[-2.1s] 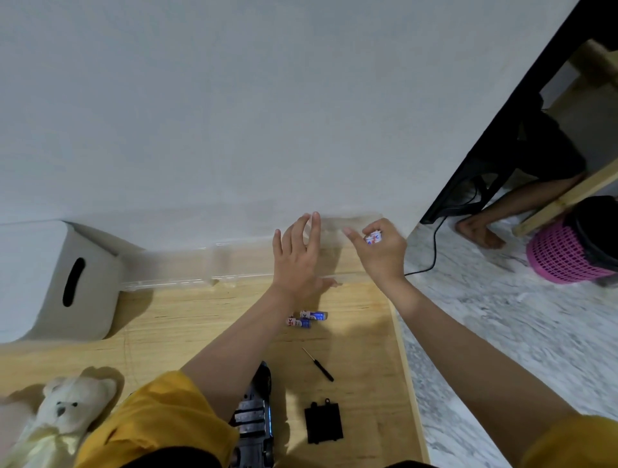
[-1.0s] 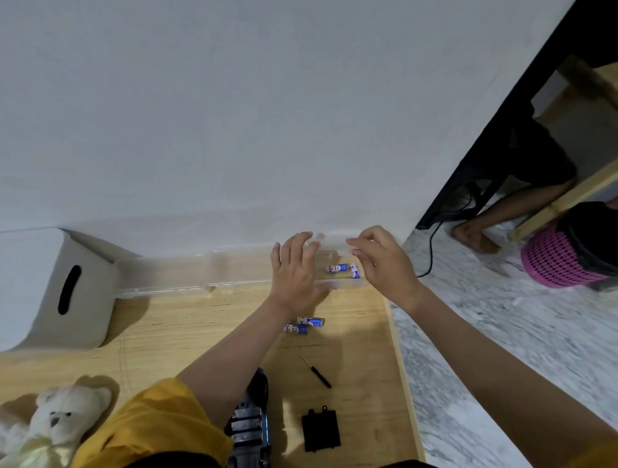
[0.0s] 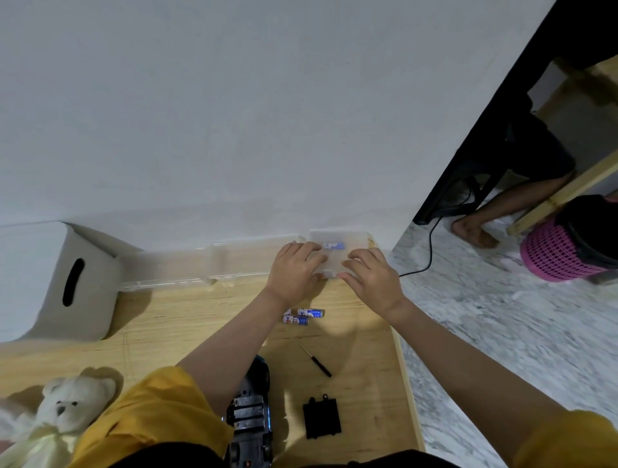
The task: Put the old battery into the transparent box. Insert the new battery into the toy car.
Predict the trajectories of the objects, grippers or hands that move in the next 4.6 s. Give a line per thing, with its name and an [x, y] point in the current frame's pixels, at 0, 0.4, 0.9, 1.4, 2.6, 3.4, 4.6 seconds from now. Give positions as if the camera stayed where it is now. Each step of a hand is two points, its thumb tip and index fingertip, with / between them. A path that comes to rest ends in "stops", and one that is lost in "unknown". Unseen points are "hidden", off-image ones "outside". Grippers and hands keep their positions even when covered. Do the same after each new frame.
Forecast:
blue toy car: [250, 413] [250, 413] [252, 406] [256, 399] [261, 374] [251, 373] [253, 369]
blue and white AA battery: [295, 320] [295, 320] [279, 311] [280, 316] [263, 376] [242, 376] [231, 386]
blue and white AA battery: [311, 313] [311, 313] [291, 314] hidden [290, 375] [275, 367] [239, 389]
blue and white AA battery: hidden hidden hidden hidden [294, 382] [285, 369] [275, 374]
left hand: [321, 284]/[319, 266] [306, 303]/[296, 263] [257, 422]/[226, 359] outside/[234, 375] [276, 437]/[231, 363] [277, 441]/[229, 365] [273, 435]/[225, 361]
right hand: [341, 270]/[348, 264] [334, 291]/[335, 281] [282, 320]/[284, 295] [282, 316]/[285, 309] [268, 374]/[267, 355] [246, 371]/[254, 358] [232, 385]/[240, 372]

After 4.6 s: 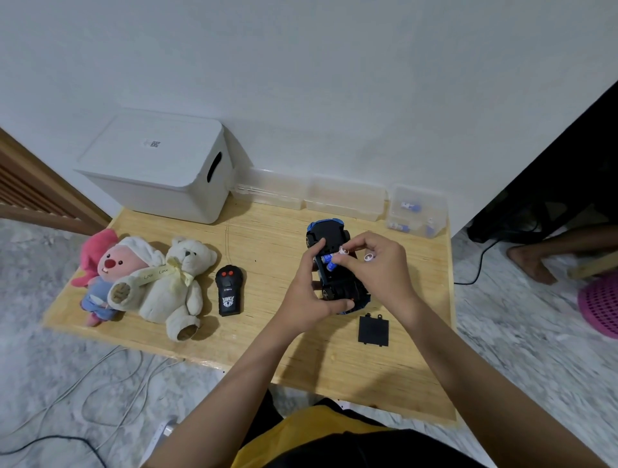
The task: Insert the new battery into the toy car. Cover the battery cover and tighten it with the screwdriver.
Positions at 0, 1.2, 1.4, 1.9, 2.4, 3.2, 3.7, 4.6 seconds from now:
blue toy car: [336, 266] [322, 255] [323, 265] [322, 272] [320, 281] [319, 314] [326, 317] [342, 312]
black battery cover: [374, 330] [374, 330] [374, 330] [374, 330] [374, 330] [374, 330] [372, 332] [345, 302]
blue and white AA battery: [331, 258] [321, 248] [322, 258] [317, 262] [316, 269] [317, 304] [325, 308] hidden
blue and white AA battery: [334, 264] [328, 265] [328, 274] [325, 280] [324, 287] [321, 322] [331, 325] [342, 322]
blue and white AA battery: [369, 258] [362, 254] [349, 252] [320, 269] [319, 278] [319, 313] [327, 316] hidden
left hand: [352, 305]/[329, 241] [339, 297]/[315, 234] [339, 305]/[315, 243] [339, 310]/[317, 247] [337, 315]/[315, 257] [327, 353]/[312, 293] [324, 322]/[321, 297] [343, 330]/[336, 289]
right hand: [333, 257]/[341, 249] [340, 251]/[347, 253] [343, 258]/[341, 240] [329, 271]/[319, 262] [326, 279]/[316, 278] [370, 336]/[392, 314] [371, 336]/[385, 327] [350, 306]/[360, 292]

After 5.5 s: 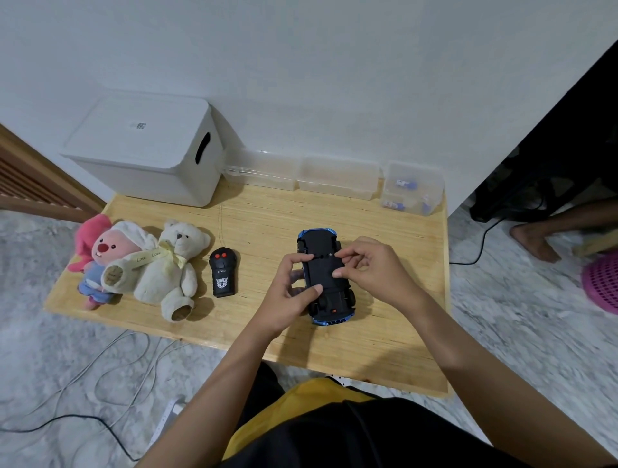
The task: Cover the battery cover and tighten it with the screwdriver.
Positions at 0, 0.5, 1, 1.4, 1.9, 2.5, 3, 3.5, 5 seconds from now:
black battery cover: [325, 274] [322, 270] [321, 271] [318, 278] [324, 278] [338, 274] [338, 271] [333, 273] [327, 267]
small black screwdriver: hidden hidden [374, 262] [382, 265] [363, 245] [369, 250] [366, 249] [361, 249] [354, 243]
left hand: [319, 286]/[312, 260] [310, 271]/[311, 253] [306, 271]/[316, 245] [304, 279]/[312, 251] [309, 277]/[317, 248] [329, 267]/[332, 240] [329, 264]/[332, 237] [325, 266]/[326, 238] [321, 262]/[322, 234]
right hand: [334, 273]/[334, 256] [329, 268]/[329, 251] [380, 263]/[388, 254] [380, 267]/[380, 266] [372, 252]/[369, 242] [379, 247]/[376, 244] [375, 244]/[373, 242] [371, 245]/[369, 243] [363, 239]/[360, 237]

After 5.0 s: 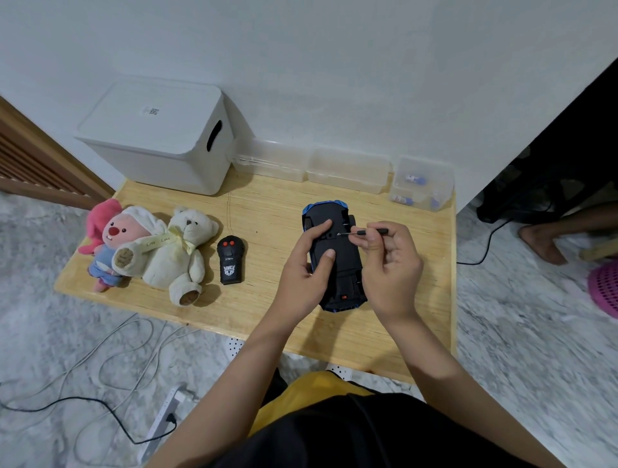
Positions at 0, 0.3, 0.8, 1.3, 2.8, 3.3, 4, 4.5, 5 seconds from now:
blue toy car: [335, 256] [335, 249] [339, 232] [335, 232] [340, 240] [341, 244] [344, 237] [341, 223] [337, 216]
black battery cover: [338, 254] [339, 247] [343, 229] [339, 229] [343, 237] [344, 240] [346, 234] [343, 220] [340, 212]
small black screwdriver: [364, 233] [366, 225] [373, 205] [367, 204] [354, 190] [351, 191] [357, 188] [354, 170] [357, 162]
left hand: [330, 250]/[332, 222] [329, 245]/[330, 214] [333, 226]/[334, 193] [328, 227]/[331, 193] [334, 233]/[336, 200] [334, 236]/[337, 203] [337, 229]/[340, 198] [334, 215]/[337, 185] [330, 207]/[333, 177]
right hand: [373, 228]/[371, 226] [375, 221]/[373, 218] [383, 199]/[383, 196] [376, 198]/[372, 197] [360, 177]/[363, 172] [357, 184]/[359, 167] [360, 177]/[357, 161] [358, 165]/[358, 148] [352, 158]/[364, 135]

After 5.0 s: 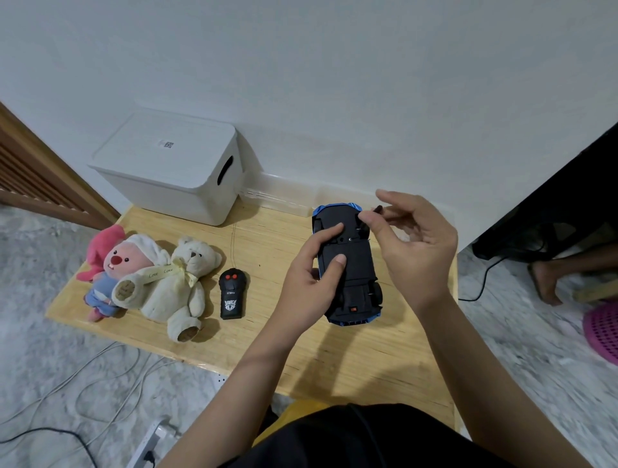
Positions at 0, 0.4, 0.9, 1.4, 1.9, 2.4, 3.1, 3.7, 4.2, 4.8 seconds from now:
blue toy car: [347, 263] [343, 264] [346, 271] [350, 284] [347, 292] [341, 300] [343, 296] [346, 296] [347, 296] [313, 305]
black battery cover: [350, 261] [346, 262] [349, 268] [353, 280] [350, 288] [344, 296] [346, 292] [351, 291] [357, 290] hidden
small black screwdriver: [371, 216] [367, 218] [366, 231] [377, 239] [366, 248] [360, 259] [372, 260] [359, 278] [367, 281] [379, 290]
left hand: [340, 255]/[344, 226] [336, 256]/[340, 227] [339, 262]/[343, 233] [343, 274]/[348, 244] [341, 281]/[347, 251] [334, 289]/[339, 259] [333, 297]/[330, 250] [338, 301]/[314, 255] [342, 305]/[316, 254] [328, 304]/[314, 271]
right hand: [365, 212]/[379, 193] [364, 215]/[372, 199] [371, 221]/[375, 211] [369, 233]/[389, 225] [366, 238]/[372, 228] [361, 247]/[364, 235] [376, 267]/[391, 268] [367, 289]/[367, 282] [367, 284]/[369, 281] [380, 298]/[380, 297]

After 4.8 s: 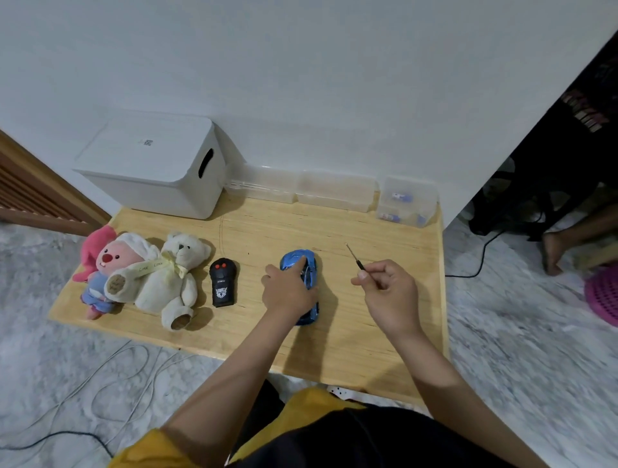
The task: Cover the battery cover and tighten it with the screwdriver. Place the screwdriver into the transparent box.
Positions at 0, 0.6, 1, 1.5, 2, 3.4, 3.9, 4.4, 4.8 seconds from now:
small black screwdriver: [358, 262] [323, 234] [284, 188] [276, 176] [279, 173] [264, 183] hidden hidden hidden
long transparent box lid: [262, 181] [262, 181] [262, 181] [258, 174] [261, 169] [258, 150] [260, 170] [265, 172] [231, 156]
left hand: [316, 284]/[300, 254] [289, 246]/[266, 231] [253, 200]/[246, 180] [251, 184]/[243, 164] [243, 189]/[239, 157] [254, 182]/[240, 150] [254, 187]/[257, 185] [255, 204]/[255, 178] [222, 172]/[223, 149]
right hand: [361, 271]/[361, 270] [330, 240]/[323, 239] [279, 192]/[287, 189] [268, 193]/[281, 173] [273, 181]/[283, 175] [283, 164]/[280, 154] [287, 197]/[275, 189] [288, 200]/[273, 187] [255, 172]/[260, 159]

